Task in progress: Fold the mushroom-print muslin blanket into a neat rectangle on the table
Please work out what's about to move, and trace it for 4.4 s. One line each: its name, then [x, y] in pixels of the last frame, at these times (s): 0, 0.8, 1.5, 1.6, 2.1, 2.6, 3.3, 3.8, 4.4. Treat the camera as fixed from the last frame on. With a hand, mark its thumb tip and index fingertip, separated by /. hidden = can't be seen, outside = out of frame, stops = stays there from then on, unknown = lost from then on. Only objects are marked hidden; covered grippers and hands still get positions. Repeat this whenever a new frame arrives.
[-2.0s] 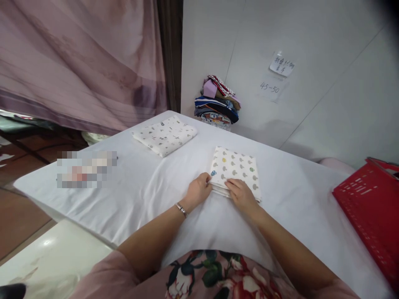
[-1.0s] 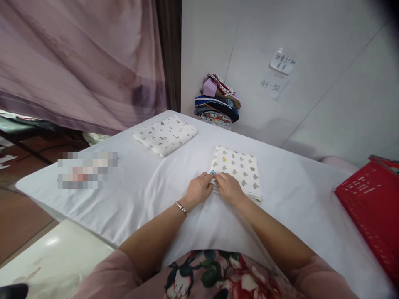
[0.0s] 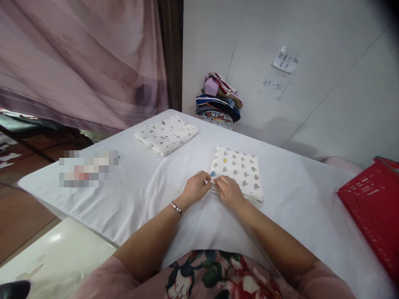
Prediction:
mushroom-print muslin blanket: [237, 171] [237, 171] [235, 170] [235, 171] [235, 172] [234, 173] [234, 161] stops
left hand: [209, 183]/[211, 182] [212, 180]/[213, 181] [221, 180]/[224, 172] [221, 180]/[224, 172] [231, 168]/[228, 159] [222, 162]/[214, 159] [219, 157]/[217, 150] [245, 184]/[250, 179] [248, 178]/[249, 177]
right hand: [216, 185]/[213, 183] [218, 193]/[211, 184] [243, 177]/[244, 169] [242, 179]/[244, 172] [242, 161]/[249, 155] [250, 174]/[256, 165] [258, 173]/[254, 169] [256, 187]/[253, 183] [254, 183]/[252, 181]

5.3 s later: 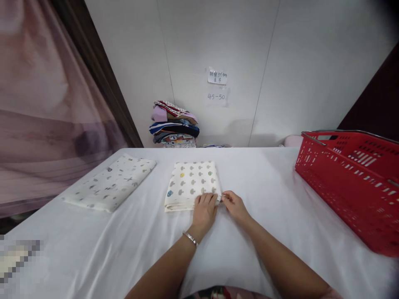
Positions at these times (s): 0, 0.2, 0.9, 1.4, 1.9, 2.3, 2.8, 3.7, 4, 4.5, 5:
left hand: [215, 206]/[219, 196] [214, 208]/[218, 197] [193, 203]/[196, 200] [195, 201]/[197, 201] [195, 201]/[197, 202] [194, 201]/[197, 201] [194, 204]/[196, 204] [196, 203]/[198, 202] [197, 203]/[198, 203] [193, 205]/[196, 203] [190, 205]/[191, 204]
right hand: [222, 198]/[221, 196] [222, 199]/[220, 195] [216, 201]/[213, 201] [215, 200]/[212, 203] [216, 201]/[212, 202] [215, 203]/[211, 203] [214, 205]/[211, 206] [213, 202]/[211, 202] [215, 203]/[211, 203] [219, 204]/[212, 201] [221, 206]/[212, 202]

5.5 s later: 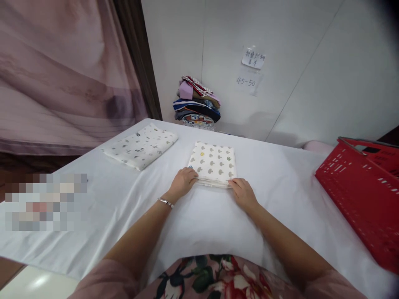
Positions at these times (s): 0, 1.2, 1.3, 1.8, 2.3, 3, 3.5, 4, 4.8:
mushroom-print muslin blanket: [212, 164] [212, 164] [212, 163] [212, 164] [212, 164] [211, 165] [215, 170] [227, 189] [223, 186]
left hand: [196, 178]/[198, 178] [191, 177]/[195, 179] [191, 176]/[194, 178] [191, 179]/[194, 181] [191, 179]/[193, 181] [196, 172]/[198, 170] [202, 178]/[196, 173] [203, 173]/[201, 167] [204, 175]/[205, 166]
right hand: [236, 189]/[227, 182] [209, 181]/[205, 179] [209, 181]/[205, 179] [208, 181]/[205, 179] [208, 182]/[203, 180] [220, 168]/[217, 163] [230, 166]/[230, 159] [216, 174]/[216, 163] [224, 167]/[224, 160]

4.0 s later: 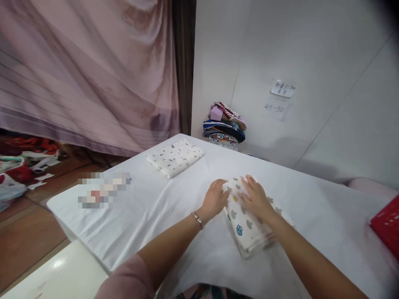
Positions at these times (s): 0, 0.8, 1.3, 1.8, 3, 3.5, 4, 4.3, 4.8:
mushroom-print muslin blanket: [251, 213] [246, 210] [250, 210] [248, 203] [245, 204] [247, 202] [247, 202] [227, 196] [225, 196]
left hand: [227, 191]/[226, 184] [227, 193]/[229, 184] [226, 185]/[221, 181] [229, 205]/[219, 192] [237, 208]/[232, 195] [236, 196]/[230, 189] [233, 183]/[225, 181] [209, 182]/[203, 179] [207, 171]/[203, 167]
right hand: [240, 194]/[240, 183] [249, 188]/[249, 181] [264, 200]/[268, 200] [248, 183]/[246, 174] unknown

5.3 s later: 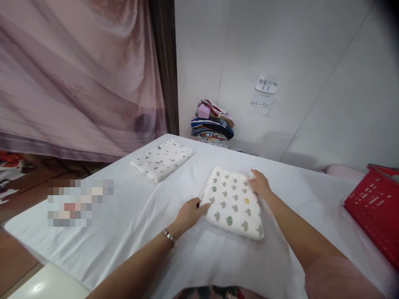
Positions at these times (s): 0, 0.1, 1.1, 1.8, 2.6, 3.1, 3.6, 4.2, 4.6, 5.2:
left hand: [206, 201]/[199, 208] [206, 204]/[199, 213] [206, 199]/[203, 207] [206, 199]/[204, 208] [204, 198]/[201, 206] [230, 198]/[226, 185] [229, 197]/[226, 186] [228, 171]/[229, 172] [228, 172]/[228, 172] [228, 171]/[227, 169]
right hand: [250, 179]/[249, 170] [238, 183]/[237, 174] [214, 169]/[214, 166] [213, 170]/[213, 168] [222, 188]/[224, 175] [252, 177]/[253, 184] [252, 178]/[253, 175] stops

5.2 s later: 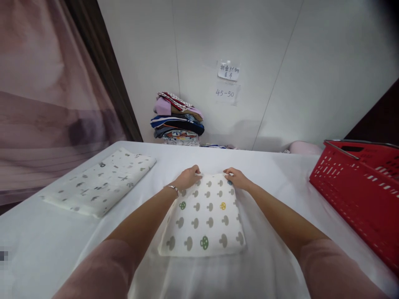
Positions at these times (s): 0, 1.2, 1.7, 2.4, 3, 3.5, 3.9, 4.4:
mushroom-print muslin blanket: [206, 210] [206, 210] [206, 209] [207, 210] [207, 207] [208, 209] [207, 210] [225, 214]
left hand: [200, 177]/[199, 175] [200, 176]/[201, 175] [200, 175]/[200, 175] [198, 174]/[198, 177] [201, 183]/[199, 175] [201, 184]/[198, 175] [183, 189]/[176, 185] [199, 225]/[195, 230]
right hand: [226, 176]/[227, 177] [221, 179]/[217, 175] [218, 176]/[218, 178] [213, 179]/[211, 170] [205, 188]/[206, 177] [211, 184]/[213, 174] [228, 204]/[233, 188] [243, 192]/[236, 177]

